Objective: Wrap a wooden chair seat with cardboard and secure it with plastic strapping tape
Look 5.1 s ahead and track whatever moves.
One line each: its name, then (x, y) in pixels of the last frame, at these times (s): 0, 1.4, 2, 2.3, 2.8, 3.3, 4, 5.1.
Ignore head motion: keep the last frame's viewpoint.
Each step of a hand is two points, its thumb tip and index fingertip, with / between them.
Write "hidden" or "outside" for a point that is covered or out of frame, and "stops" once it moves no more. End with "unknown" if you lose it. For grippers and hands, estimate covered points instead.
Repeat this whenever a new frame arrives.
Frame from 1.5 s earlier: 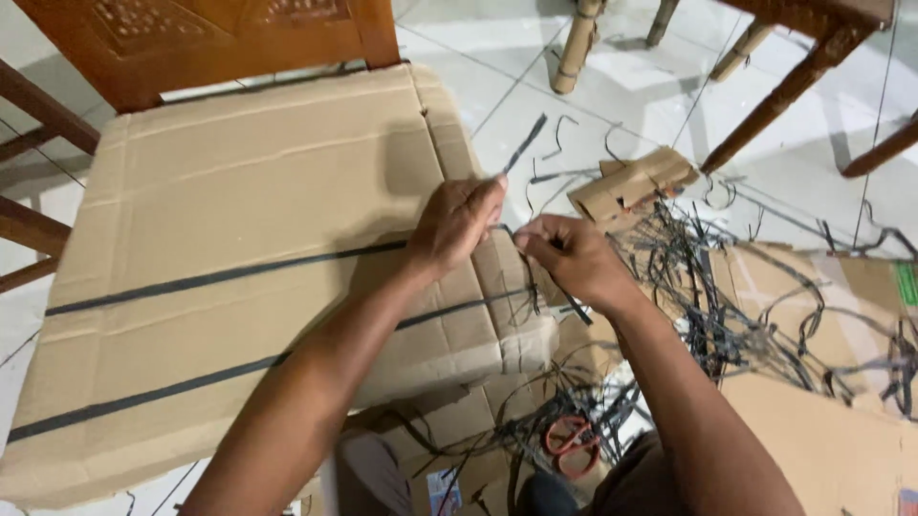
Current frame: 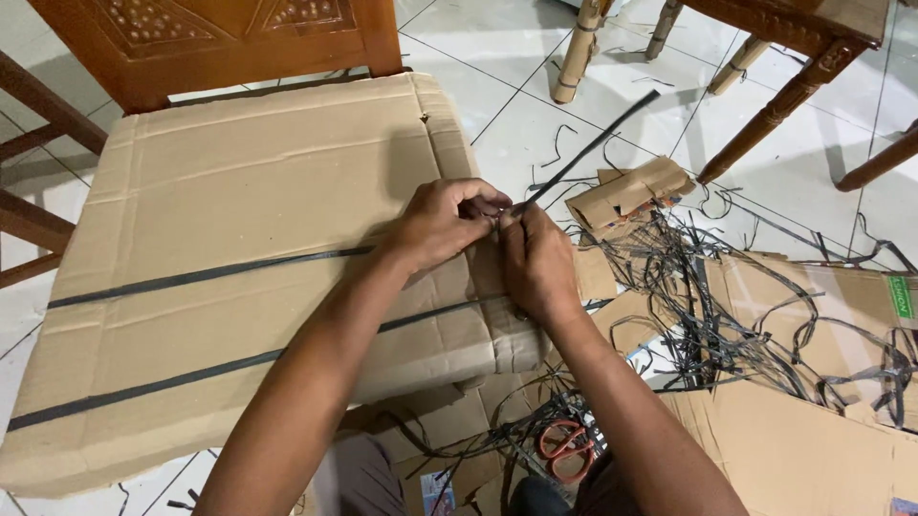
black plastic strap with knotted ends: (505, 214) (499, 220) (499, 220) (498, 227) (504, 235) (502, 229) stops
left hand: (495, 227)/(506, 205) (487, 216)/(495, 209) (488, 210)/(485, 211) (479, 213)/(481, 207) (490, 205)/(489, 201) (491, 208)/(493, 198) (521, 190)/(527, 198) (524, 188)/(526, 198)
right hand: (510, 220)/(513, 233) (512, 229)/(508, 229) (510, 228)/(505, 222) (518, 251)/(520, 252) (531, 276)/(531, 279) (530, 238)/(530, 254) (555, 193)/(552, 200) (570, 170)/(541, 174)

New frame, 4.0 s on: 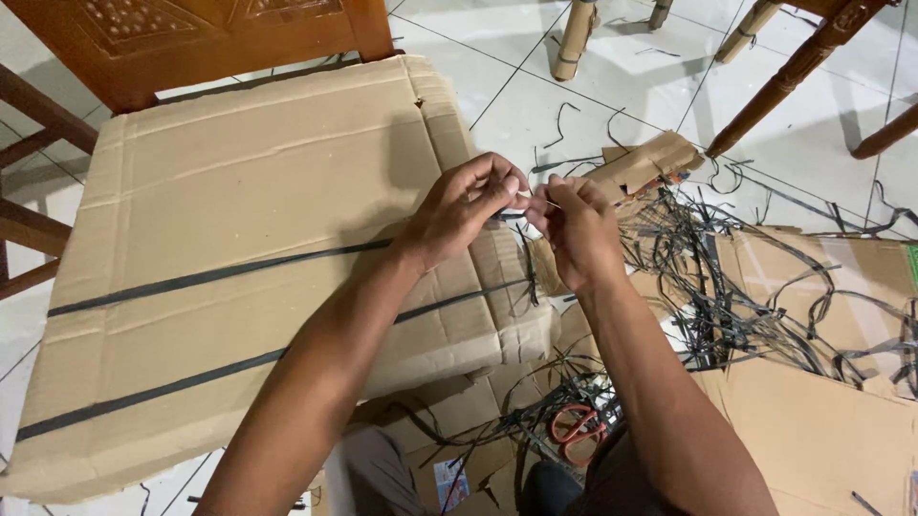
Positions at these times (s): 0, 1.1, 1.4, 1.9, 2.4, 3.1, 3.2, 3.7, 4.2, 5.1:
black plastic strap with knotted ends: (514, 214) (509, 215) (513, 216) (510, 221) (417, 235) (428, 234) (426, 242) (500, 216) (499, 228) (526, 244)
left hand: (521, 178)/(527, 186) (524, 176)/(526, 185) (522, 169)/(527, 184) (516, 177)/(526, 188) (533, 207)/(553, 187) (525, 189)/(536, 180) (524, 193)/(533, 184) (498, 189)/(498, 181) (515, 201)/(516, 199) (550, 247)/(546, 249)
right hand: (558, 179)/(554, 185) (572, 154)/(542, 159) (544, 148)/(530, 160) (531, 166)/(520, 184) (512, 170)/(499, 177) (524, 177)/(519, 177) (518, 188)/(512, 187) (532, 192)/(523, 187) (511, 208)/(512, 230) (554, 263)/(553, 265)

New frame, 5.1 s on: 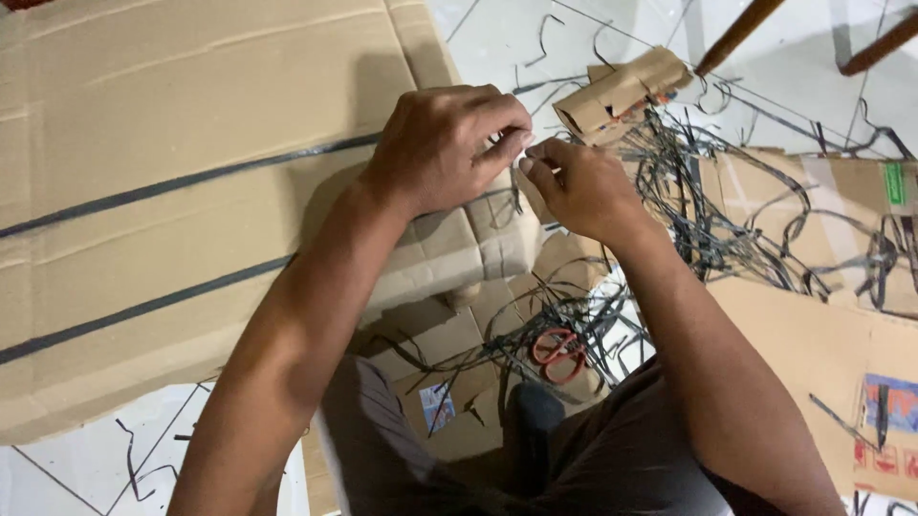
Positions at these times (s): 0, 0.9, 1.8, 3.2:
black plastic strap with knotted ends: (502, 143) (472, 118) stops
loose length of black plastic strap: hidden (481, 367) (472, 362) (377, 370)
left hand: (527, 133)/(523, 135) (468, 384)/(467, 386) (460, 366)/(449, 356) (370, 367)/(385, 348)
right hand: (532, 165)/(531, 170) (501, 383)/(505, 370) (440, 401)/(441, 391) (392, 392)/(386, 367)

